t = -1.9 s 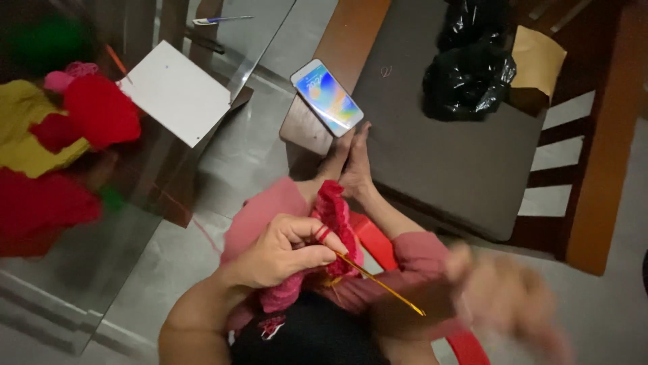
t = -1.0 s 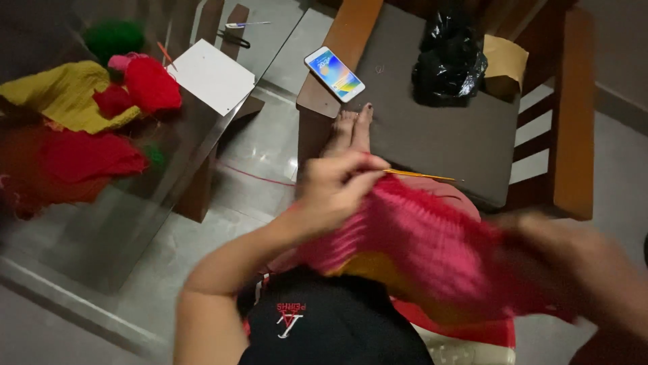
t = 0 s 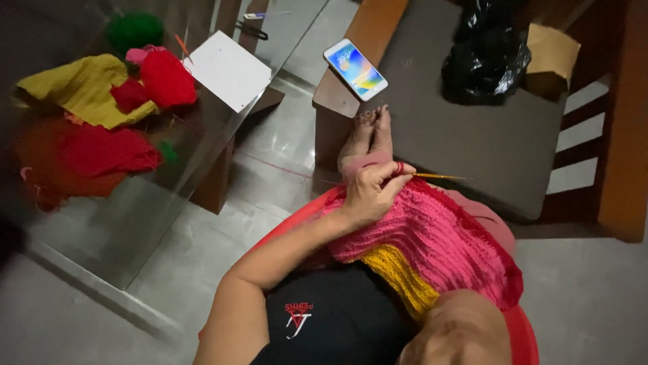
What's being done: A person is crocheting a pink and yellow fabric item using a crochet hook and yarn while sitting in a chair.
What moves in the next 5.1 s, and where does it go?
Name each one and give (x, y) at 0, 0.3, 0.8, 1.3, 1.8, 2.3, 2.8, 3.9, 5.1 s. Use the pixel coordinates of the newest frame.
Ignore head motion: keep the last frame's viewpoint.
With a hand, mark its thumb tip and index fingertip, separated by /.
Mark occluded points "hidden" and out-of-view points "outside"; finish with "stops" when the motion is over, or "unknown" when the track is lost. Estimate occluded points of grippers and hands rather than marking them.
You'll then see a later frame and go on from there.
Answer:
gold crochet hook: (435, 175) (436, 175) (451, 191) (418, 182) (451, 199) (424, 206) (451, 202) (434, 229) (478, 173)
pink and yellow crocheted fabric: (430, 246) (427, 240) (416, 244) (409, 248) (401, 246) (402, 248) (401, 247) (399, 254) (415, 232)
left hand: (408, 174)/(412, 167) (406, 172)/(412, 166) (421, 182)/(425, 177) (417, 209)/(408, 153) (401, 210)/(404, 160) (406, 206)/(403, 158) (405, 211)/(407, 167) (406, 221)/(403, 173) (397, 173)/(398, 185)
right hand: outside/(505, 363) (470, 275)/(459, 262) (444, 189)/(433, 179) (423, 211)/(418, 197) (473, 199)/(446, 197) (431, 213)/(420, 197) (477, 204)/(449, 201) (428, 240)/(420, 220) (502, 164)/(481, 166)

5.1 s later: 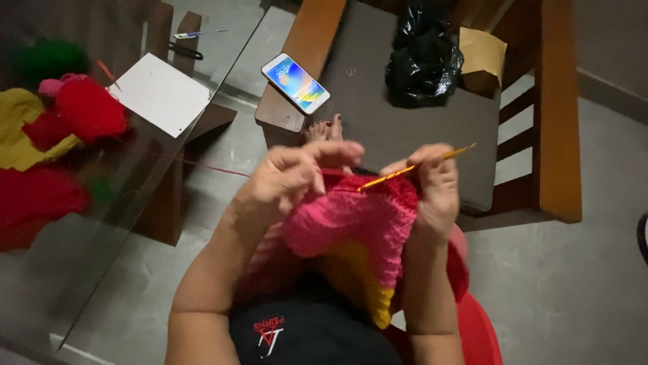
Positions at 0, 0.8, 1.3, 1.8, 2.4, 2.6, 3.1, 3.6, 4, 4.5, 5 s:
gold crochet hook: (415, 167) (407, 181) (421, 191) (410, 174) (402, 184) (405, 183) (417, 191) (404, 186) (410, 189) (411, 184) (375, 188)
pink and yellow crocheted fabric: (356, 233) (347, 233) (345, 232) (341, 230) (335, 240) (341, 240) (346, 239) (348, 243) (345, 236) (350, 243) (343, 249)
left hand: (325, 175)/(329, 187) (368, 177)/(350, 139) (190, 214)/(201, 186) (95, 167)/(79, 104) (328, 194)/(335, 190) (318, 178)/(318, 195) (323, 190)/(311, 191) (362, 210)/(339, 119) (316, 156)/(306, 161) (374, 199)/(311, 105) (365, 199)/(332, 119)
right hand: (435, 156)/(418, 160) (411, 180)/(397, 175) (430, 182)/(414, 187) (426, 166)/(410, 170) (419, 176)/(400, 180) (421, 173)/(403, 179) (432, 182)/(412, 187) (422, 178)/(403, 181) (429, 181)/(410, 184) (430, 186)/(412, 180) (385, 197)/(383, 189)

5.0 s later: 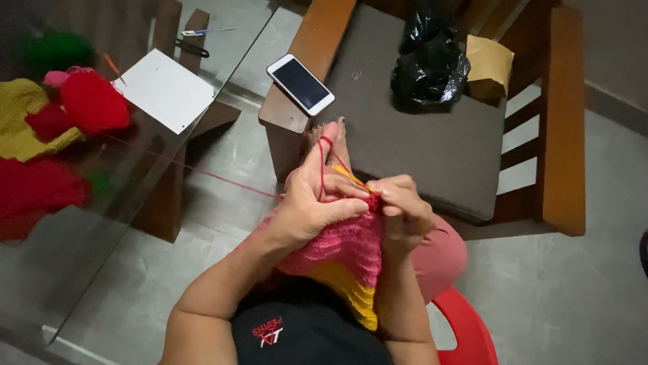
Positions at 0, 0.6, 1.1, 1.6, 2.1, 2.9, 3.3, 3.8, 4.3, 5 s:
gold crochet hook: (377, 195) (426, 203) (430, 196) (396, 196) (409, 206) (426, 226) (450, 191) (466, 181) (435, 189) (418, 183)
pink and yellow crocheted fabric: (342, 255) (342, 256) (345, 254) (345, 254) (341, 253) (337, 258) (360, 241) (374, 231) (368, 236) (365, 241)
left hand: (366, 205)/(336, 123) (358, 211)/(342, 131) (367, 208)/(352, 125) (376, 195)/(344, 126) (370, 203)/(354, 128) (349, 204)/(373, 155) (408, 176)/(391, 98) (423, 175)/(398, 95) (411, 183)/(389, 109) (401, 182)/(384, 112)
right hand: (386, 204)/(385, 196) (445, 212)/(424, 203) (457, 200)/(433, 197) (390, 191)/(384, 189) (420, 214)/(404, 200) (440, 236)/(423, 220) (467, 198)/(452, 188) (436, 166)/(440, 164) (412, 171)/(415, 172) (399, 177)/(403, 174)

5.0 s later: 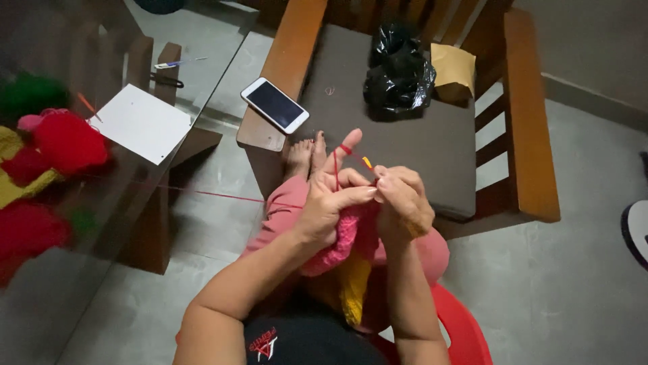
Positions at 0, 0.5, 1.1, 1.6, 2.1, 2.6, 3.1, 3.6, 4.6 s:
gold crochet hook: (390, 191) (416, 199) (396, 190) (390, 197) (400, 202) (410, 211) (406, 218) (418, 218) (405, 201)
pink and yellow crocheted fabric: (346, 251) (343, 251) (343, 247) (343, 251) (341, 250) (339, 247) (335, 247) (333, 251) (341, 253)
left hand: (373, 191)/(350, 126) (370, 194)/(344, 129) (365, 181)/(342, 131) (368, 190)/(350, 137) (361, 187)/(346, 136) (357, 181)/(351, 139) (351, 184)/(357, 149) (364, 200)/(363, 148) (378, 203)/(368, 146)
right hand: (371, 187)/(375, 183) (396, 188)/(392, 183) (393, 216)/(391, 191) (374, 197)/(377, 193) (385, 199)/(387, 197) (392, 204)/(392, 202) (390, 218)/(389, 215) (401, 220)/(402, 218) (385, 193)/(384, 189)

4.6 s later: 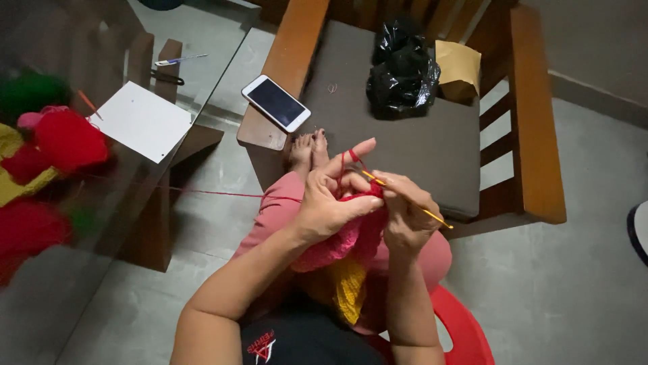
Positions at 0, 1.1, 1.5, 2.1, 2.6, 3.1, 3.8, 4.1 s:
gold crochet hook: (407, 199) (408, 210) (405, 217) (420, 218) (417, 223) (420, 206) (425, 198) (419, 203)
left hand: (380, 201)/(370, 143) (367, 193)/(365, 144) (358, 191)/(365, 151) (347, 190)/(358, 163) (350, 188)/(357, 162) (371, 196)/(375, 161) (375, 194)/(368, 181) (382, 203)/(365, 170)
right hand: (387, 191)/(386, 186) (400, 204)/(397, 202) (392, 210)/(387, 212) (423, 215)/(403, 212) (421, 211)/(398, 213) (409, 210)/(410, 199) (429, 197)/(423, 189) (417, 204)/(410, 197)

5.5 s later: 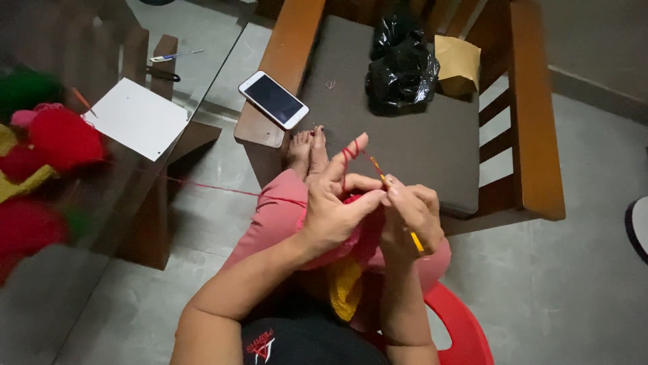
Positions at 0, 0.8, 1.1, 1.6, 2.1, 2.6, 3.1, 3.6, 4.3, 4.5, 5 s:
gold crochet hook: (399, 209) (410, 216) (408, 220) (404, 225) (409, 224) (412, 224) (421, 218) (408, 199) (409, 196) (405, 197) (421, 193)
pink and yellow crocheted fabric: (346, 253) (338, 247) (334, 247) (333, 246) (334, 247) (334, 246) (336, 246) (344, 251) (345, 254) (345, 251) (343, 246)
left hand: (384, 196)/(364, 139) (367, 188)/(362, 140) (361, 185)/(360, 140) (355, 183)/(354, 142) (358, 183)/(354, 144) (358, 179)/(353, 139) (360, 182)/(356, 145) (381, 197)/(377, 155) (370, 191)/(370, 149) (372, 195)/(362, 138) (368, 210)/(376, 148)
right hand: (382, 195)/(386, 196) (398, 216)/(397, 209) (396, 220)/(395, 214) (391, 222)/(386, 220) (396, 222)/(394, 218) (399, 218)/(399, 215) (412, 217)/(413, 213) (407, 197)/(403, 193) (420, 191)/(406, 187) (400, 194)/(389, 184) (437, 193)/(421, 187)

